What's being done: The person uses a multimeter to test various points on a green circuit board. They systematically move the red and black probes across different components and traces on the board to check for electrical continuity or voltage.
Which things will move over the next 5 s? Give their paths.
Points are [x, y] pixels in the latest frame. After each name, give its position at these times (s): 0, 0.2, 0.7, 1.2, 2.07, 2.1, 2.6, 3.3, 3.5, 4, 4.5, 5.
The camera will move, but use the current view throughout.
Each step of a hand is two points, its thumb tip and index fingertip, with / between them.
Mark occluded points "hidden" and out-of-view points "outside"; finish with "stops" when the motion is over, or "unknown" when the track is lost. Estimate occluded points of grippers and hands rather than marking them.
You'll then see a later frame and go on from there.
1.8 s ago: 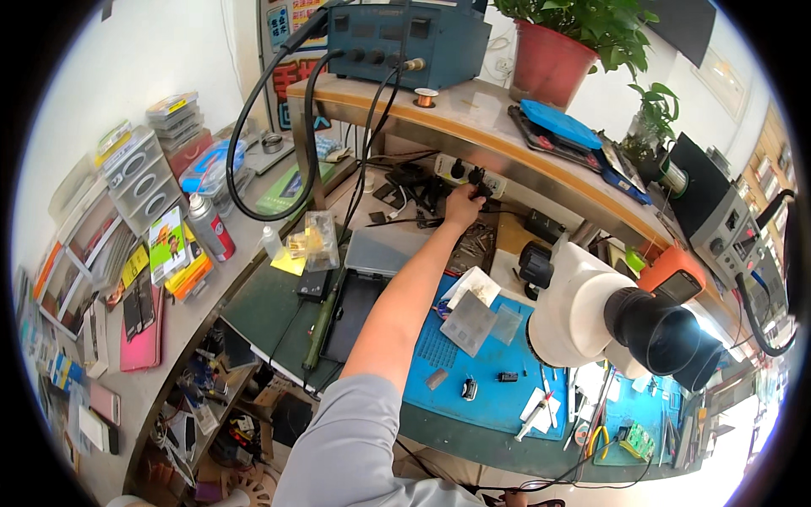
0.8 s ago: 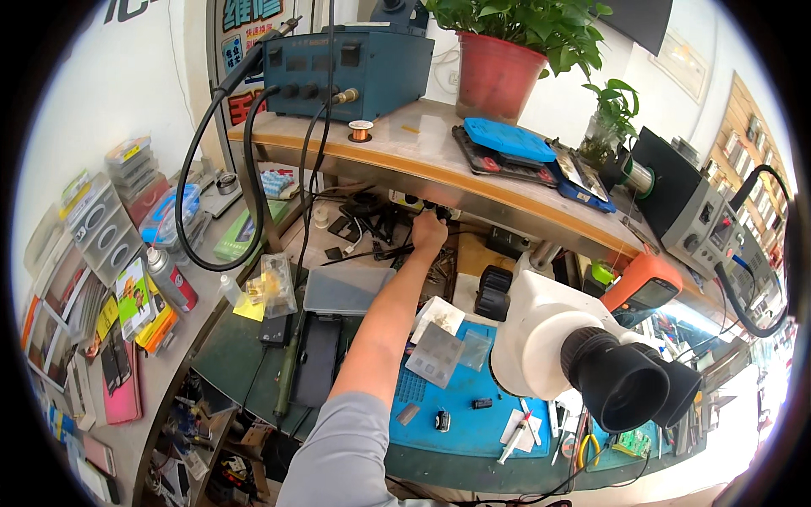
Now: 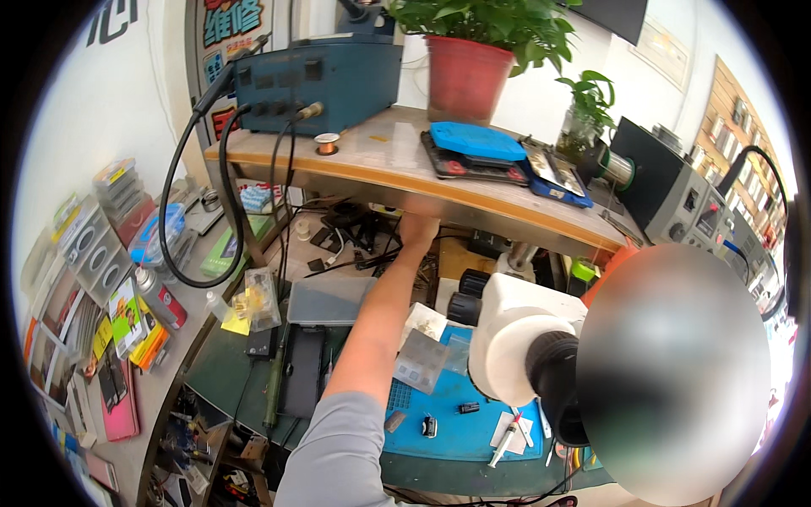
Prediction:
red multimeter probe: hidden hidden [483, 488] [501, 502] outside outside outside [632, 496] outside [602, 399] [591, 409] [594, 412]
black multimeter probe: hidden hidden [485, 487] [501, 497] outside outside outside outside outside [668, 416] [657, 402] [652, 408]
left hand: [437, 207]/[428, 209] [414, 193]/[408, 193] [341, 213]/[337, 207] outside [609, 467]/[598, 458] [614, 413]/[593, 412] [558, 279]/[528, 285] [629, 460]/[638, 448] [614, 496]/[638, 477] [614, 403]/[611, 395] [603, 416]/[599, 412] [604, 419]/[604, 414]
right hand: [507, 500]/[510, 499] [486, 496]/[488, 496] [485, 495]/[486, 497] [499, 506]/[498, 505] outside outside outside/[627, 499] [622, 499]/[635, 487] [613, 503]/[627, 491] [660, 415]/[662, 407] [658, 397]/[643, 402] [645, 409]/[639, 410]

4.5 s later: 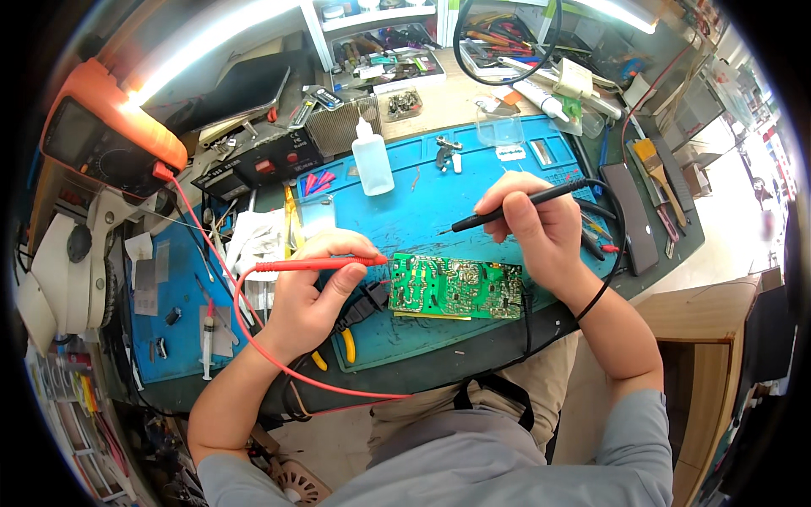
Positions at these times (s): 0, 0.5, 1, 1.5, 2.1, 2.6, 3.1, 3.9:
red multimeter probe: [322, 264] [333, 266] [333, 263] [329, 268] [453, 207] [496, 186] [499, 220] [498, 221]
black multimeter probe: [517, 207] [506, 226] [500, 227] [499, 234] [322, 276] [307, 248] [324, 262] hidden
left hand: [364, 267]/[369, 257] [378, 272]/[381, 260] [377, 268]/[377, 258] [378, 269]/[377, 256] [349, 244]/[333, 201] [353, 255]/[360, 235] [373, 273]/[372, 259] unknown
right hand: [503, 196]/[481, 212] [468, 234]/[467, 233] [461, 236]/[466, 227] [460, 244]/[459, 224] [437, 260]/[396, 229] [476, 182]/[454, 182] [455, 231]/[457, 233] [450, 232]/[456, 232]

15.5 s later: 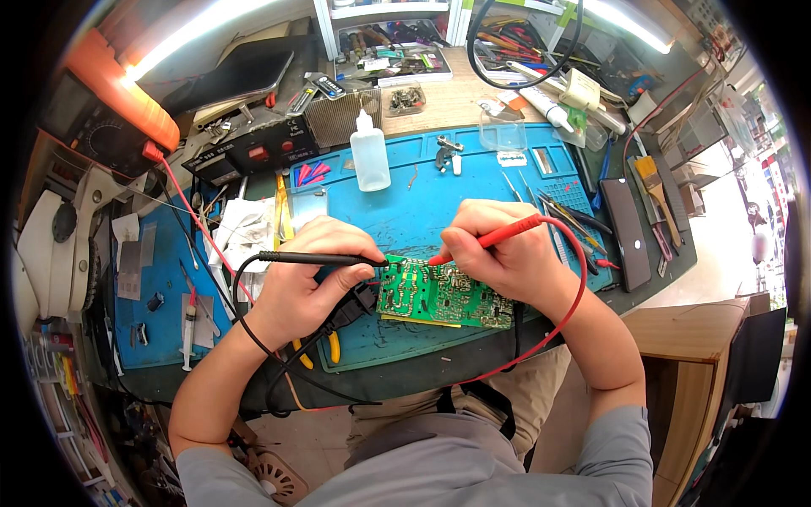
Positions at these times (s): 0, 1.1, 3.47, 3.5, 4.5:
red multimeter probe: [487, 241] [492, 252] [484, 286] [480, 292] [464, 290]
black multimeter probe: [322, 259] [321, 260] [341, 248] [341, 247] [357, 237]
left hand: [375, 274]/[371, 261] [375, 277]/[373, 261] [383, 274]/[384, 257] stops
right hand: [438, 242]/[456, 245] [446, 247]/[455, 258] [444, 292]/[452, 289] [441, 300]/[450, 291] [450, 282]/[458, 286]

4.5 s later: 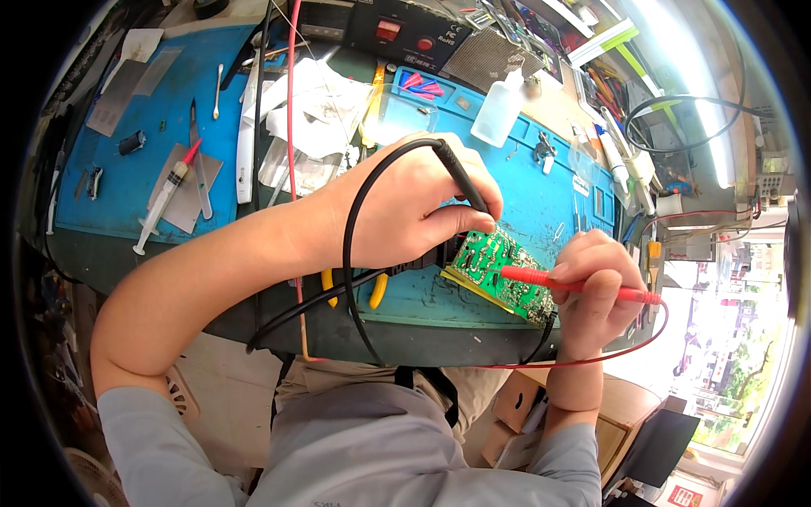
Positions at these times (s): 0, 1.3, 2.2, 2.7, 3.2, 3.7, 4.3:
red multimeter probe: [580, 285] [552, 281] [539, 283] [550, 291] [549, 289] [549, 290] [539, 284]
black multimeter probe: [463, 180] [463, 189] [457, 195] [446, 190] [443, 189] [445, 190] [454, 193]
right hand: [592, 275]/[557, 278] [525, 255]/[523, 275] [503, 263]/[513, 276] [519, 261]/[527, 280] [524, 256]/[523, 284] stops

